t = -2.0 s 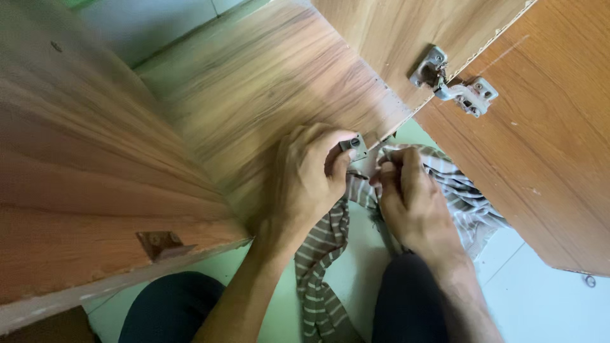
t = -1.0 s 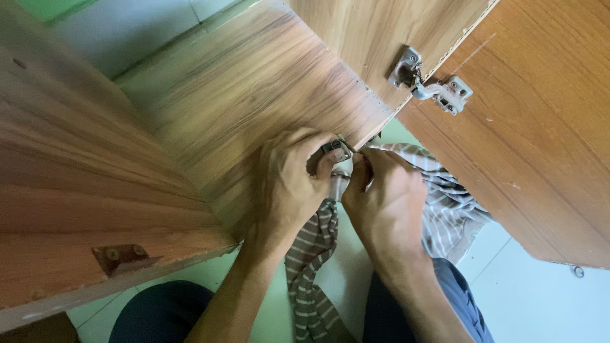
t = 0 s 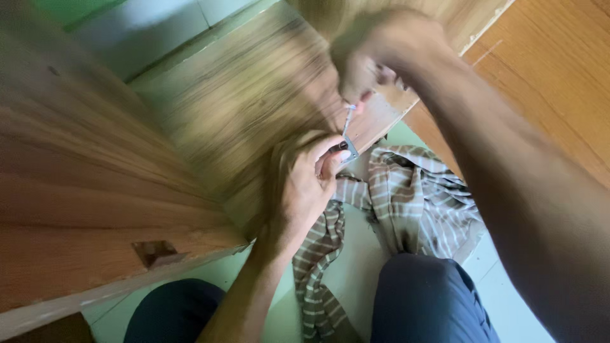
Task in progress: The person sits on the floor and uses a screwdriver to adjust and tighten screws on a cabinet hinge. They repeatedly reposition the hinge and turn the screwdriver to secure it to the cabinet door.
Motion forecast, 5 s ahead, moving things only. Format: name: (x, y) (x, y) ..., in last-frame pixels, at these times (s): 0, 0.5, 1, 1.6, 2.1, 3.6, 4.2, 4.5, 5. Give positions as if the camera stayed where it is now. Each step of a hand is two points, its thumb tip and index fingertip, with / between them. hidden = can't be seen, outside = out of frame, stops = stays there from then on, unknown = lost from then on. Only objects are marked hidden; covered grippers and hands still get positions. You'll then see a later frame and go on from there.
small screwdriver with blue handle: (351, 111) (383, 124) (356, 170) (359, 163) (369, 145) (372, 159) (384, 159) (391, 160) (401, 158)
metal lock cylinder with square plate: (347, 150) (342, 153) (333, 152) (333, 153) (334, 150) (357, 148) (359, 143) (358, 140) (355, 145)
left hand: (336, 157)/(339, 140) (336, 157)/(337, 143) (326, 156)/(328, 139) (331, 151)/(326, 138) (329, 151)/(327, 136) (341, 150)/(349, 132) (344, 147)/(350, 129) (351, 152)/(354, 137) (350, 157)/(345, 137)
right hand: (350, 94)/(364, 88) (400, 121)/(401, 136) (363, 172)/(356, 163) (357, 164)/(351, 146) (365, 142)/(362, 135) (352, 161)/(344, 150) (360, 157)/(354, 133) (360, 156)/(358, 140) (372, 152)/(366, 143)

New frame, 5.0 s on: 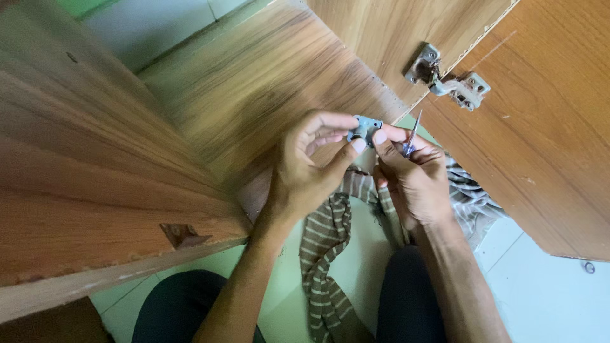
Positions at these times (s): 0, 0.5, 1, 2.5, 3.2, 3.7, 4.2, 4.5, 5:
small screwdriver with blue handle: (410, 145) (409, 145) (411, 143) (413, 149) (426, 144) (426, 154) (408, 146) (427, 148) (415, 149)
metal lock cylinder with square plate: (364, 131) (361, 137) (364, 137) (367, 136) (369, 133) (372, 128) (376, 125) (375, 131) (369, 128)
left hand: (360, 142)/(354, 123) (349, 134)/(344, 131) (351, 137)/(347, 134) (358, 156)/(360, 117) (371, 153)/(359, 113) (375, 150)/(362, 110) (372, 144)/(369, 106) (368, 146)/(366, 113) (357, 135)/(364, 118)
right hand: (381, 138)/(374, 130) (380, 140)/(377, 131) (385, 135)/(378, 135) (372, 139)/(369, 133) (380, 138)/(379, 135) (381, 136)/(382, 126) (380, 130)/(385, 115) (386, 129)/(386, 126) (372, 137)/(377, 127)

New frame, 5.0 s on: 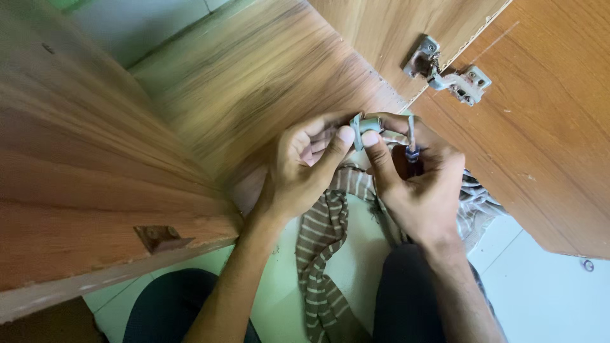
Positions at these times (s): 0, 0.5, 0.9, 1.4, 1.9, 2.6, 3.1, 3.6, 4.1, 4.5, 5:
small screwdriver with blue handle: (413, 150) (405, 149) (402, 155) (407, 157) (404, 144) (401, 138) (399, 137) (402, 128) (402, 140) stops
metal lock cylinder with square plate: (365, 128) (357, 133) (354, 133) (355, 132) (353, 126) (365, 140) (374, 130) (370, 128) (367, 126) stops
metal lock back plate with latch: hidden hidden hidden hidden (342, 124) (338, 134) (338, 132) (336, 130) (321, 127) (321, 140) (325, 141)
left hand: (353, 135)/(360, 117) (331, 127)/(363, 130) (329, 126)/(365, 132) (325, 125)/(366, 132) (344, 133)/(354, 118) (321, 123)/(341, 116) (326, 126)/(342, 109) (322, 124)/(338, 108) (321, 122)/(326, 104) (323, 145)/(323, 116) (337, 128)/(339, 107)
right hand: (369, 138)/(374, 127) (358, 143)/(367, 127) (352, 142)/(363, 121) (354, 140)/(365, 123) (358, 130)/(360, 132) (383, 144)/(371, 140) (386, 142)/(369, 135) (392, 124)/(379, 135) (376, 137)/(368, 119) (371, 136)/(367, 113) (359, 140)/(362, 117)

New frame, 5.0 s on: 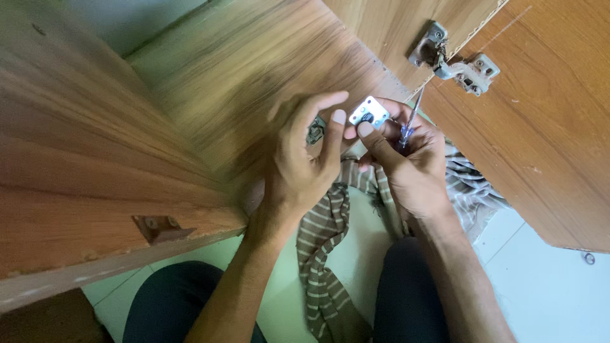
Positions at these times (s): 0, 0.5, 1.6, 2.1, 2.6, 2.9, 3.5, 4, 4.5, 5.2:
small screwdriver with blue handle: (408, 129) (430, 129) hidden hidden hidden hidden hidden hidden hidden hidden
metal lock cylinder with square plate: (369, 114) (384, 103) hidden hidden hidden hidden hidden hidden hidden hidden
left hand: (341, 117)/(343, 95) (367, 115)/(370, 89) unknown
right hand: (362, 129)/(365, 107) (380, 125)/(381, 95) unknown

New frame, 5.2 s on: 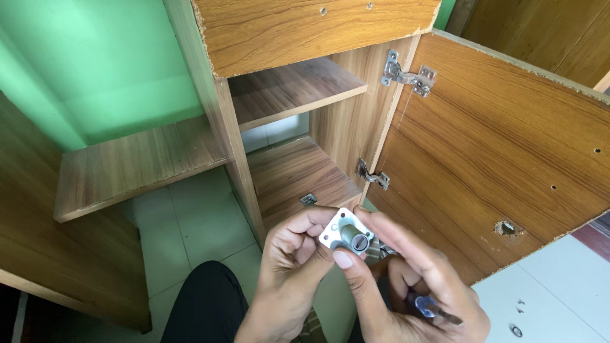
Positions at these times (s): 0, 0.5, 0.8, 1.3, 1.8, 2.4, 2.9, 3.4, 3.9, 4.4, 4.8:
small screwdriver with blue handle: (429, 307) (422, 307) (421, 303) (428, 297) (431, 284) (418, 254) (414, 224) (431, 250) (440, 265) (432, 260) (424, 258)
metal lock cylinder with square plate: (347, 234) (343, 231) (345, 229) (350, 230) (357, 227) (373, 224) (392, 235) (403, 251) (407, 251) (397, 244) (387, 236)
left hand: (341, 240)/(349, 222) (339, 240)/(349, 221) (342, 236)/(356, 218) (346, 238)/(356, 217) (351, 238)/(353, 220) (363, 235)/(352, 221) (375, 254)/(369, 231) (388, 262)/(367, 237) (387, 263)/(370, 235) (373, 252)/(360, 233) (362, 239)/(358, 225)
right hand: (345, 251)/(381, 220) (341, 245)/(368, 224) (347, 243)/(371, 225) (353, 245)/(374, 225) (362, 238)/(375, 223) (399, 225)/(368, 221) (403, 240)/(371, 219) (418, 263)/(397, 225) (422, 259)/(406, 226) (416, 262)/(396, 220) (409, 249)/(380, 223)

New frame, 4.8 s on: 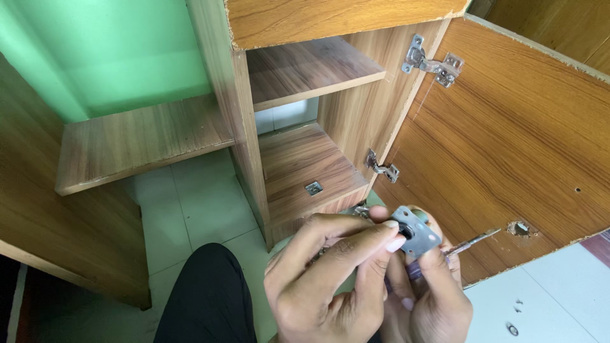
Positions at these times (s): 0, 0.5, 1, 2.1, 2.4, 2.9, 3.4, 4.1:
small screwdriver with blue handle: (448, 254) (442, 252) (435, 244) (429, 245) (430, 246) (429, 250) stops
metal lock cylinder with square plate: (415, 231) (399, 224) (400, 218) (394, 219) (393, 219) (387, 222) (390, 224) (383, 223)
left hand: (394, 232)/(393, 217) (390, 236)/(375, 221) (384, 233)/(380, 209) (377, 231)/(373, 209) (379, 231)/(367, 209) (372, 232)/(361, 211) stops
right hand: (434, 245)/(401, 216) (422, 233)/(390, 215) (421, 228)/(390, 219) (412, 233)/(380, 224) (410, 233)/(383, 223) (403, 231)/(379, 222) (402, 235)/(382, 207) (392, 234)/(380, 206)

